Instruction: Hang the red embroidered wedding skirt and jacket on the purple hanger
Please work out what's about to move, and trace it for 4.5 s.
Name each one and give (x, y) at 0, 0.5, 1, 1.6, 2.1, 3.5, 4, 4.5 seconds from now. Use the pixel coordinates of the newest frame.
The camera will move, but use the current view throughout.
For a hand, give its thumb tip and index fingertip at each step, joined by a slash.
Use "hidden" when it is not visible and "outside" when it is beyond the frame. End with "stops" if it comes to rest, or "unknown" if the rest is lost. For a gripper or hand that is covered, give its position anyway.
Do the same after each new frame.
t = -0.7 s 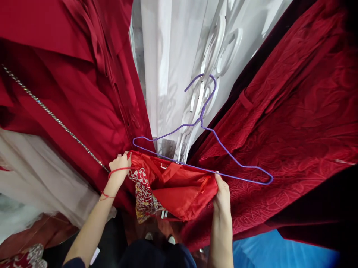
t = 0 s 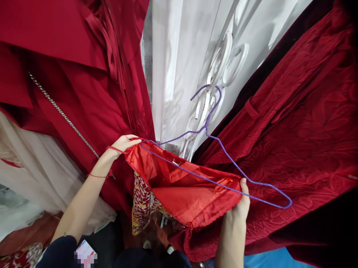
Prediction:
red embroidered wedding skirt: (176, 190) (186, 189) (205, 199) (222, 202) (237, 211) (183, 196) (184, 188) (182, 185)
purple wire hanger: (204, 145) (204, 147) (218, 144) (209, 140) (210, 138) (200, 144) (200, 140) (203, 136)
left hand: (144, 141)/(143, 140) (155, 135)/(152, 135) (182, 155)/(178, 147) (176, 150)/(172, 149) (178, 154)/(172, 154) (151, 151)/(153, 145) (147, 130)/(151, 129) (159, 157)/(151, 147)
right hand: (239, 179)/(232, 180) (261, 179)/(252, 179) (280, 183)/(272, 184) (343, 196)/(324, 188) outside (219, 152)/(222, 171) (236, 171)/(226, 160) (200, 171)/(208, 156)

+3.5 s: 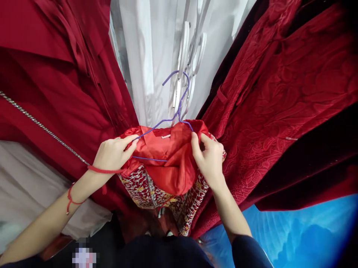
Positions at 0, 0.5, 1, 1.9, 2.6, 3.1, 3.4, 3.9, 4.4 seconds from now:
red embroidered wedding skirt: (168, 177) (168, 171) (167, 169) (169, 173) (167, 173) (166, 173) (166, 173) (166, 172) (172, 165)
purple wire hanger: (176, 128) (177, 125) (180, 121) stops
left hand: (135, 142)/(136, 137) (127, 122)/(132, 122) (142, 146)/(134, 139) (145, 145)/(154, 128) (151, 148)/(159, 141) (148, 147)/(152, 152) (152, 135)/(146, 137) (135, 121)/(134, 121) (142, 181)/(140, 179)
right hand: (194, 134)/(198, 149) (210, 149)/(202, 141) (183, 155)/(188, 140) (157, 140)/(159, 140) (162, 140)/(159, 141) (159, 141)/(159, 142) (158, 140)/(159, 142) (159, 138)/(159, 138) (150, 178)/(150, 179)

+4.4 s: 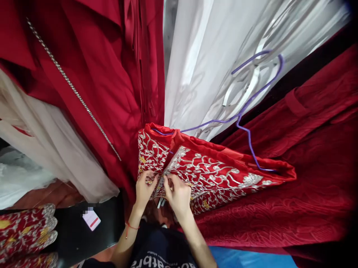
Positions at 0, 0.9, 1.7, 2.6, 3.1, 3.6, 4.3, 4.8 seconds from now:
red embroidered wedding skirt: (193, 170) (190, 171) (188, 169) (178, 169) (172, 167) (174, 168) (187, 176) (200, 194)
left hand: (156, 175)/(154, 173) (154, 182)/(155, 179) (160, 178)/(163, 175) (163, 176)/(160, 181) (158, 172)/(156, 176) (138, 149)/(131, 144) (187, 135)/(182, 135) (173, 167)/(169, 164)
right hand: (168, 178)/(168, 179) (161, 172)/(161, 174) (160, 174)/(156, 178) (170, 143)/(164, 147) (167, 138)/(161, 141) (227, 187)/(217, 184) (243, 161)/(254, 154) (200, 165)/(202, 155)

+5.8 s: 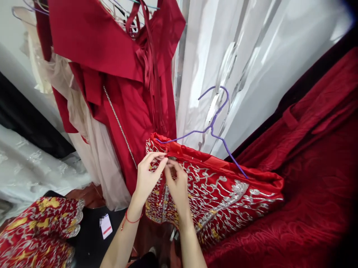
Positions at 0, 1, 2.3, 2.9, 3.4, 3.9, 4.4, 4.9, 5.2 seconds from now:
red embroidered wedding skirt: (201, 190) (194, 186) (188, 184) (191, 186) (189, 182) (191, 182) (184, 185) (185, 180) (189, 180)
left hand: (166, 159)/(165, 155) (169, 155)/(167, 159) (161, 169)/(163, 173) (164, 171)/(169, 173) (163, 176)/(166, 182) (158, 176)/(161, 172) (143, 151)/(140, 148) (155, 161)/(159, 157) (163, 158)/(165, 158)
right hand: (167, 166)/(165, 161) (172, 174)/(170, 174) (162, 162)/(164, 164) (163, 171)/(166, 184) (162, 175)/(169, 186) (157, 186)/(157, 191) (224, 194)/(221, 193) (177, 175)/(182, 167) (170, 162)/(167, 163)

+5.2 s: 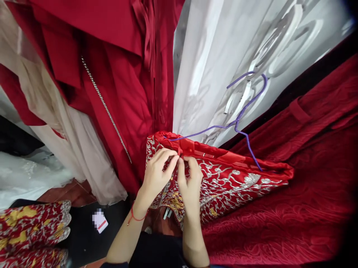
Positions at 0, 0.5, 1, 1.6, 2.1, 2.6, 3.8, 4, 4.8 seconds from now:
red embroidered wedding skirt: (204, 179) (194, 178) (196, 177) (196, 179) (195, 182) (196, 180) (207, 178) (209, 179) (201, 177)
left hand: (175, 157)/(176, 157) (159, 161)/(161, 159) (159, 154)/(160, 153) (182, 178)/(181, 173) (162, 152)/(163, 152) (148, 139)/(149, 139) (158, 159)/(160, 154) (168, 166)/(164, 149) (180, 152)/(183, 148)
right hand: (181, 160)/(178, 161) (199, 163)/(196, 170) (182, 193)/(177, 190) (181, 175)/(174, 168) (207, 164)/(203, 159) (210, 161)/(206, 158) (183, 149)/(179, 144) (188, 159)/(192, 156) (201, 175)/(202, 173)

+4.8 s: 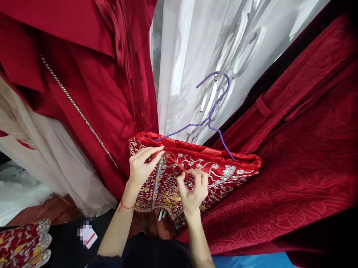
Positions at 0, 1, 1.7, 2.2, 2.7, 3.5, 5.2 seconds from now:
red embroidered wedding skirt: (182, 175) (178, 181) (175, 183) (173, 182) (174, 188) (177, 186) (39, 255)
red and gold embroidered jacket: (23, 246) (23, 246) (23, 246) (23, 246) (23, 246) (23, 246) outside
left hand: (162, 152)/(164, 148) (145, 145)/(144, 145) (127, 127)/(135, 134) (136, 127)/(143, 132) (146, 133)/(149, 135) (150, 134)/(148, 130) outside
right hand: (184, 172)/(184, 171) (191, 157)/(191, 151) unknown

